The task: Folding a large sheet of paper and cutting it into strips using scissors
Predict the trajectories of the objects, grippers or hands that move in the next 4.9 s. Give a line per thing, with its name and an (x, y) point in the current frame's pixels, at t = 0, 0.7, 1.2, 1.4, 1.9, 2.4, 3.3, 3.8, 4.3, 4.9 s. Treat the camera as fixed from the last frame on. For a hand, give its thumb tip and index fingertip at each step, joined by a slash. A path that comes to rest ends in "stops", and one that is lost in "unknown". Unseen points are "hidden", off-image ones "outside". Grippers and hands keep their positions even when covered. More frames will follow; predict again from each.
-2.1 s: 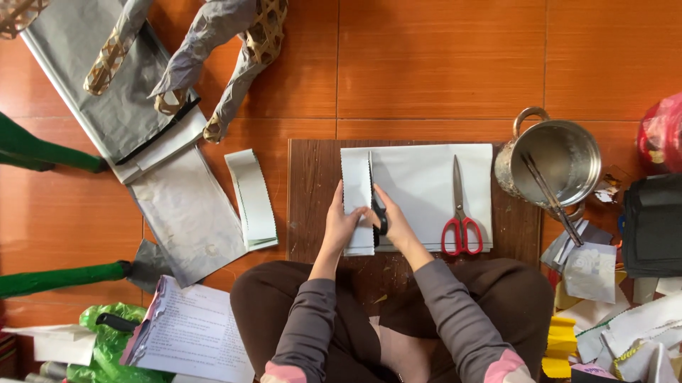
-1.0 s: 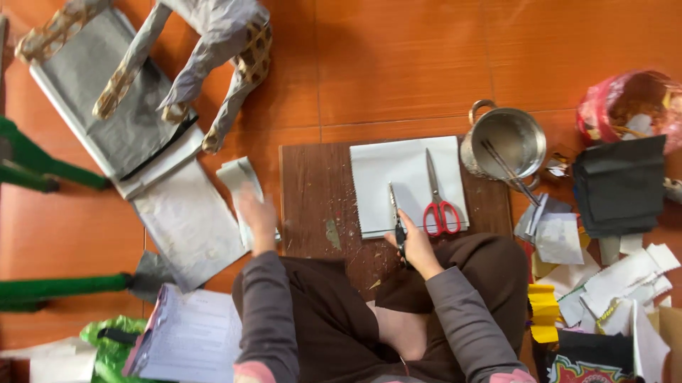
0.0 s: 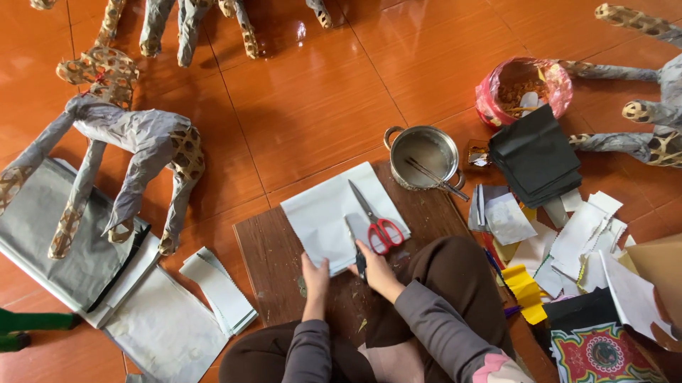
black-handled pinking shears: (357, 252) (363, 241) (351, 294) (345, 292) (340, 279) (335, 276) (318, 260) (312, 242) (321, 249) (352, 251)
folded white paper sheet: (343, 216) (331, 218) (334, 217) (334, 223) (339, 226) (342, 231) (338, 233) (348, 227) stops
white paper strip: hidden hidden hidden hidden hidden hidden hidden (298, 255) (258, 255) (219, 291)
left hand: (328, 260)/(313, 248) (320, 261)/(303, 251) (324, 264)/(306, 256) (325, 268)/(305, 259) (329, 270)/(311, 261) (321, 266)/(292, 249) (311, 262)/(278, 247) (311, 262)/(281, 244) (272, 265)/(238, 250) (244, 295)/(211, 283)
right hand: (349, 267)/(355, 241) (351, 247)/(362, 224) (342, 313)/(344, 287) (335, 303)/(338, 279) (330, 292)/(334, 271) (321, 288)/(326, 263) (301, 268)/(307, 248) (298, 254)/(304, 231) (305, 260)/(311, 234) (345, 265)/(351, 236)

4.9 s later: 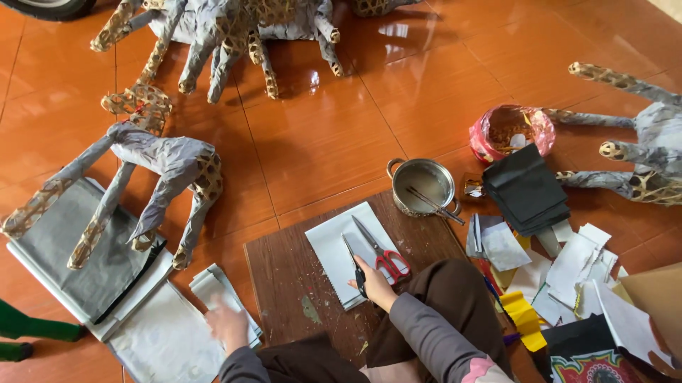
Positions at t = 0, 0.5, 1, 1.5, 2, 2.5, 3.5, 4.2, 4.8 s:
black-handled pinking shears: (356, 269) (356, 269) (356, 265) (354, 248) (361, 303) (365, 317) (353, 311) (352, 308) (348, 297)
folded white paper sheet: (352, 250) (349, 248) (342, 251) (335, 254) stops
left hand: (248, 310)/(219, 296) (339, 283)/(339, 290) (336, 287)/(326, 277) (333, 291)/(323, 283) (331, 283)/(316, 279) (335, 282)/(321, 273) stops
right hand: (348, 282)/(355, 255) (347, 281)/(354, 255) (348, 276)/(353, 253) (340, 256)/(356, 238) (353, 311)/(353, 287) (357, 322)/(357, 303) (345, 314)/(351, 300) (342, 311)/(347, 297) (335, 301)/(340, 283)

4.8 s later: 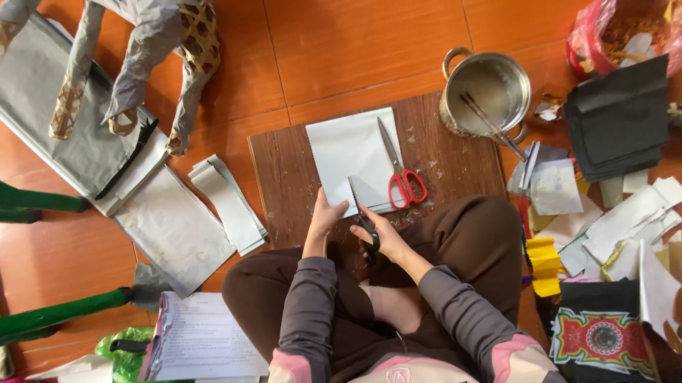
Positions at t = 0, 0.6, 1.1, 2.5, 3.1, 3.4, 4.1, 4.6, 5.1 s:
black-handled pinking shears: (363, 221) (356, 194) (350, 183) (378, 198) (374, 195) (375, 194) (373, 190) (390, 165) (380, 184)
folded white paper sheet: (356, 162) (357, 166) (357, 168) (370, 174) (370, 174) (367, 167) (365, 169) (347, 173) (346, 167)
left hand: (350, 201)/(334, 184) (342, 195)/(309, 167) (342, 197)/(309, 171) (231, 231)/(210, 220) (347, 196)/(346, 193) (356, 193)/(354, 194) (360, 194)/(356, 197) (342, 199)/(343, 196) (347, 192)/(336, 186)
right hand: (349, 226)/(356, 204) (344, 205)/(350, 182) (333, 186)/(344, 162) (366, 211)/(385, 181) (363, 209)/(383, 179) (362, 206)/(383, 178) (361, 204)/(383, 173) (374, 181)/(399, 155) (364, 192)/(374, 178)

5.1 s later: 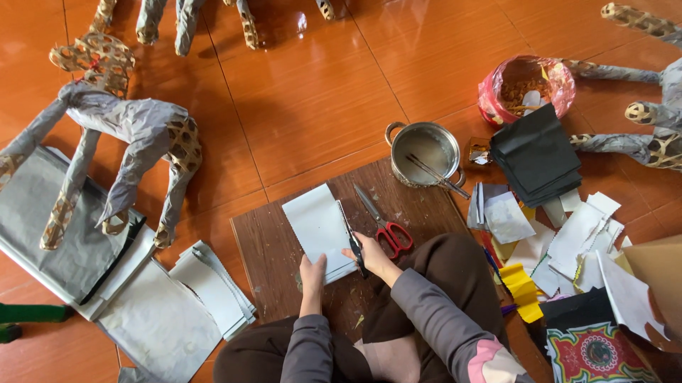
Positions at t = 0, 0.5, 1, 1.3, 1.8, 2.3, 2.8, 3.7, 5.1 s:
black-handled pinking shears: (353, 242) (362, 272) (348, 279) (346, 282) (349, 278) (343, 263) (346, 243) (400, 191) (425, 199)
folded white paper sheet: (321, 232) (277, 219) (304, 221) (306, 223) (319, 229) (326, 237) (336, 239) (346, 241) (344, 234)
white paper strip: hidden hidden hidden hidden hidden hidden hidden (226, 256) (210, 281)
left hand: (325, 255)/(315, 251) (293, 239)/(273, 236) (309, 244)/(282, 236) (310, 247)/(283, 238) (325, 255)/(298, 240) (335, 260)/(313, 242) (345, 267)/(327, 245) (246, 275)/(225, 259) (225, 288)/(192, 306)
right hand: (340, 251)/(347, 237) (350, 288)/(347, 254) (330, 292)/(332, 263) (327, 295)/(328, 262) (328, 286)/(334, 261) (324, 268)/(331, 248) (327, 247)/(340, 229) (416, 211)/(398, 190) (338, 239)/(357, 217)

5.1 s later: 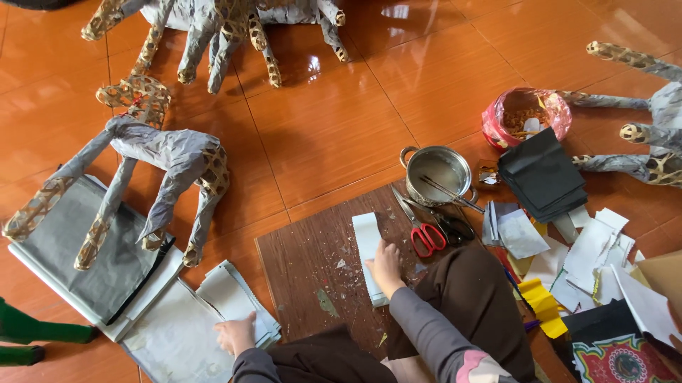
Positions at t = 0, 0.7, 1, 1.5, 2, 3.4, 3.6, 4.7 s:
folded white paper sheet: (372, 255) (368, 254) (367, 255) (381, 248) (357, 274) hidden hidden hidden
stack of white paper strips: (239, 304) (239, 300) (246, 297) (320, 263) (354, 280) (417, 353) (402, 332) (536, 304)
left hand: (253, 311)/(221, 331) (254, 310)/(230, 322) (255, 307)/(240, 315) (330, 269)/(309, 257) (359, 281)/(343, 271) (425, 326)/(418, 321) (391, 307)/(391, 305) (138, 252)/(136, 255)
right hand: (365, 261)/(383, 239) (363, 260)/(387, 236) (365, 262)/(379, 240) (377, 237)/(393, 210) (362, 277)/(369, 251) (425, 336)/(427, 335) (437, 352)/(432, 327) (466, 280)/(463, 270)

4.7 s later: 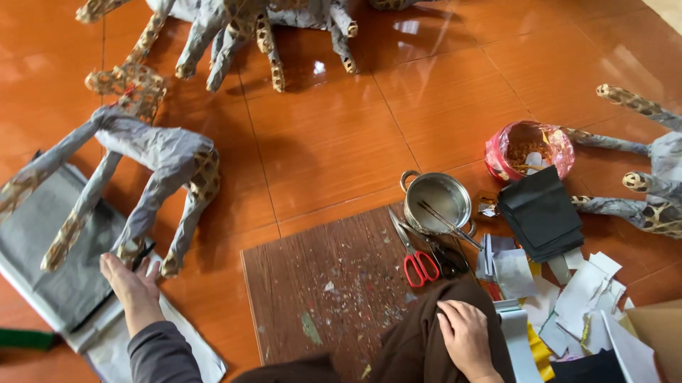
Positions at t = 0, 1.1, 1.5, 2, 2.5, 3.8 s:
paper-covered bamboo horse frame: (155, 147) (226, 208) (239, 220) stops
left hand: (106, 255)/(105, 257) (280, 338)/(263, 322) (334, 357)/(321, 350) (436, 350)/(426, 366) (429, 346)/(421, 360) (423, 344)/(416, 360)
right hand: (447, 314)/(445, 303) outside outside (507, 304)/(498, 304) (514, 205)/(521, 205) (530, 208)/(533, 209)

